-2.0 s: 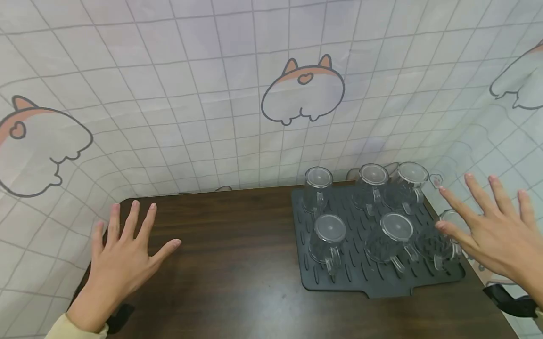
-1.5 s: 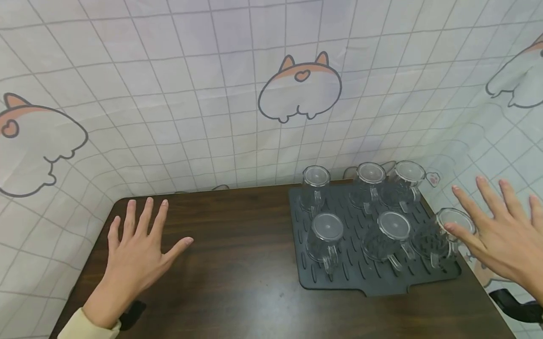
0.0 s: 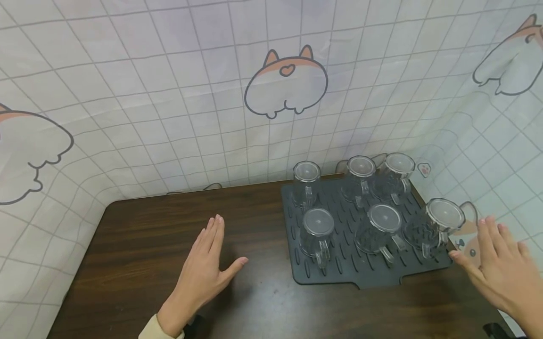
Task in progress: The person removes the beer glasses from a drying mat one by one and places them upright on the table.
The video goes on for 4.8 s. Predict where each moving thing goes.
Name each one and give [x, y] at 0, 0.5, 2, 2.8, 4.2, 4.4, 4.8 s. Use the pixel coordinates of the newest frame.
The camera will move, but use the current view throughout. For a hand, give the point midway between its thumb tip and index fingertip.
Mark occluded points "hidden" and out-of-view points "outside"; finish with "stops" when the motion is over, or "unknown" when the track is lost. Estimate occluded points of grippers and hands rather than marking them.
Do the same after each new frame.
left hand: [235, 237] [255, 243] [309, 258] [321, 261] [327, 254] [325, 253] [322, 252]
right hand: [458, 231] [445, 242] [423, 256] stops

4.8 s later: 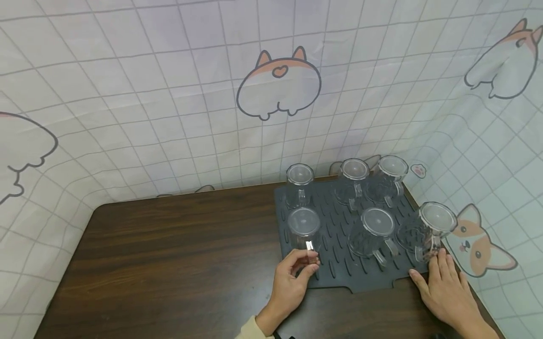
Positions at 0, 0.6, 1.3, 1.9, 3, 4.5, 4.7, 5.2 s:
clear beer glass with handle: [304, 232] [307, 230] [309, 227] [309, 232] [302, 228] [297, 226] [297, 226] [293, 227]
left hand: [315, 257] [313, 256] [304, 256] [302, 254] [292, 255] [288, 255] stops

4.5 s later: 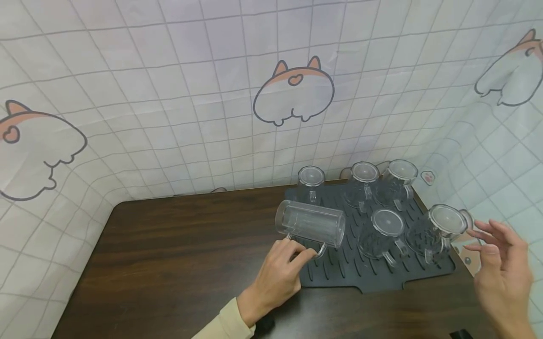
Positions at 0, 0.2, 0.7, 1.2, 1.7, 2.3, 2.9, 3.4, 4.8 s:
clear beer glass with handle: [310, 224] [310, 224] [306, 224] [303, 226] [302, 226] [298, 228] [300, 234] [302, 237] [305, 235]
left hand: [300, 252] [300, 252] [299, 252] [297, 254] [298, 254] [298, 257] [300, 263] [302, 265] [300, 251]
right hand: [481, 228] [461, 223] [402, 217] [356, 220] [337, 221] [326, 223] [321, 227] [321, 230] [326, 228]

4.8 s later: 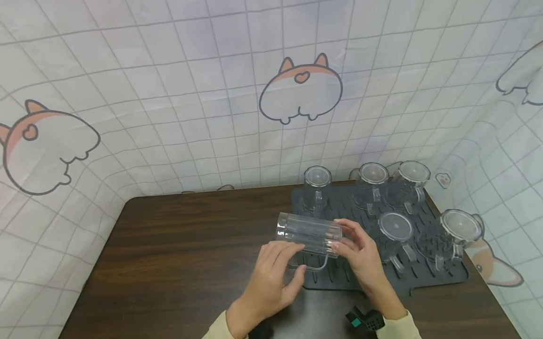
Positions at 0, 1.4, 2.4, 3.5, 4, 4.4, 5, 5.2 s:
clear beer glass with handle: [309, 235] [312, 220] [305, 220] [300, 222] [299, 223] [299, 222] [290, 220] [288, 219]
left hand: [302, 252] [273, 232] [280, 239] [275, 238] [274, 235] [273, 235] [268, 235] [266, 235]
right hand: [330, 230] [335, 216] [328, 219] [322, 220] [322, 220] [321, 218] [327, 213] [327, 217]

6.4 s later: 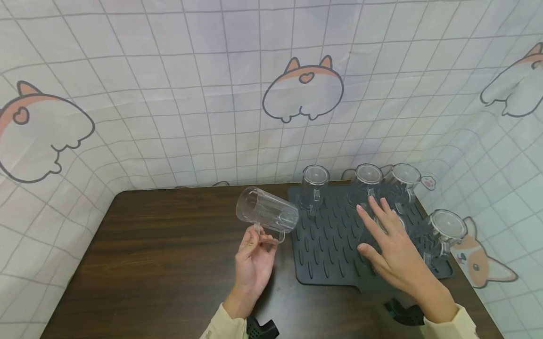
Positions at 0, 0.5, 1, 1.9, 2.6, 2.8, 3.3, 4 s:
clear beer glass with handle: [267, 211] [262, 209] [256, 207] [254, 197] [256, 194] [258, 193] [261, 191] [262, 190]
left hand: [256, 227] [254, 225] [251, 221] [251, 212] [255, 209] [258, 208] [263, 206] [266, 203]
right hand: [354, 223] [377, 226] [406, 228] [444, 239] [441, 254] [436, 256] [430, 259] [422, 262]

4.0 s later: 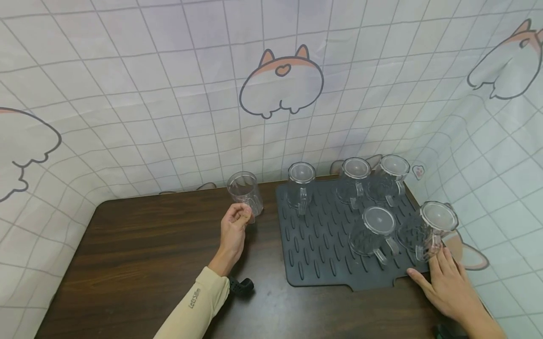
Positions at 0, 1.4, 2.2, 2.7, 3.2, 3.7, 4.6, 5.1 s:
left hand: [251, 206] [256, 208] [255, 206] [241, 198] [247, 196] [277, 203] [337, 236] [351, 245]

